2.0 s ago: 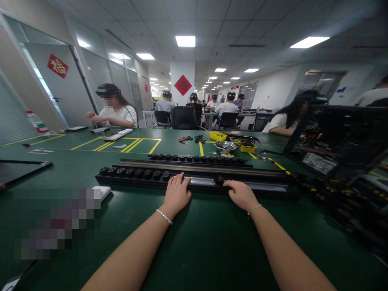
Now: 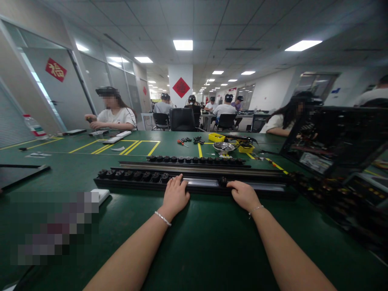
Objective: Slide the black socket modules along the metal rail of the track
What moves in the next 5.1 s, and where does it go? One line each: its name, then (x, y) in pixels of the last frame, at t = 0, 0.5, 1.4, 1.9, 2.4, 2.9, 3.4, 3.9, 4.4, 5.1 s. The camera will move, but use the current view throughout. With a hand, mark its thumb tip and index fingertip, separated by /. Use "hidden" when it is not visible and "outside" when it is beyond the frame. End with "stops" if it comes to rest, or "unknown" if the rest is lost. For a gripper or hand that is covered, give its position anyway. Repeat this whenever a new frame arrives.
black socket module: (222, 182) (223, 182) (225, 182) (228, 182) (230, 182) (232, 181) (232, 179) (235, 180) stops
right hand: (235, 189)/(225, 187) (236, 188)/(226, 187) (237, 187)/(228, 188) (240, 187)/(231, 188) (242, 185)/(235, 186) (227, 182)/(230, 176) (228, 182)/(231, 176) (230, 182)/(233, 175) (231, 182)/(235, 175) (234, 183)/(236, 177)

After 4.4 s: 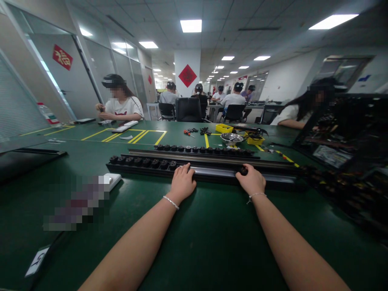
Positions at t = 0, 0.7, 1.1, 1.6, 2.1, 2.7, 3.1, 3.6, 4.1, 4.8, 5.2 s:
black socket module: (243, 171) (245, 171) (246, 172) (245, 173) (246, 172) (245, 172) (246, 173) (247, 173) (248, 172) stops

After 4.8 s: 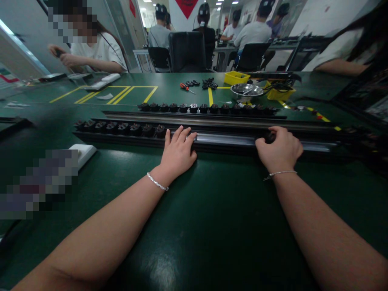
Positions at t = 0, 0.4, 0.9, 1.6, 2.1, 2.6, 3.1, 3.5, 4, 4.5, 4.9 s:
black socket module: (270, 137) (271, 137) (274, 137) (278, 137) (281, 136) (283, 137) (286, 138) (288, 137) (294, 137) (296, 136) (299, 137)
right hand: (262, 140)/(268, 131) (263, 141)/(268, 131) (266, 141)/(273, 128) (270, 141)/(277, 127) (273, 142)/(280, 127) (276, 142)/(282, 127) (279, 142)/(284, 128) (281, 142)/(285, 129) (286, 142)/(290, 129) (288, 143)/(293, 129) (288, 144)/(295, 128)

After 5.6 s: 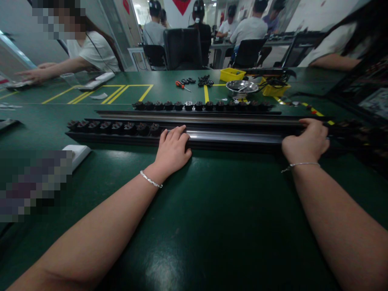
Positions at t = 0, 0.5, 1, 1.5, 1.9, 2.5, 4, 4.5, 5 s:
black socket module: (301, 132) (303, 131) (303, 131) (309, 132) (311, 131) (312, 132) hidden hidden hidden
right hand: (289, 141)/(296, 124) (291, 141)/(300, 124) (292, 141)/(302, 124) (296, 142)/(307, 125) (298, 143)/(309, 126) (300, 143)/(310, 125) unknown

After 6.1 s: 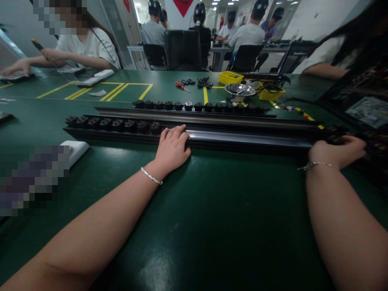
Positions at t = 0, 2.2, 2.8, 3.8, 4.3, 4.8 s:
left hand: (188, 148)/(190, 138) (189, 147)/(190, 138) (188, 146)/(190, 138) (188, 146)/(190, 138) (188, 146)/(191, 137) (181, 137)/(173, 121)

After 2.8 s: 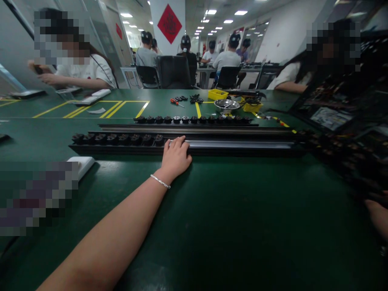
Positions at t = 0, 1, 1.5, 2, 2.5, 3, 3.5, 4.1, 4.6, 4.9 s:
left hand: (189, 155)/(190, 147) (189, 154)/(189, 147) (188, 155)/(190, 147) (182, 147)/(174, 133) (172, 152)/(159, 137) (170, 153)/(159, 137) (170, 152)/(158, 138) (173, 154)/(164, 138) stops

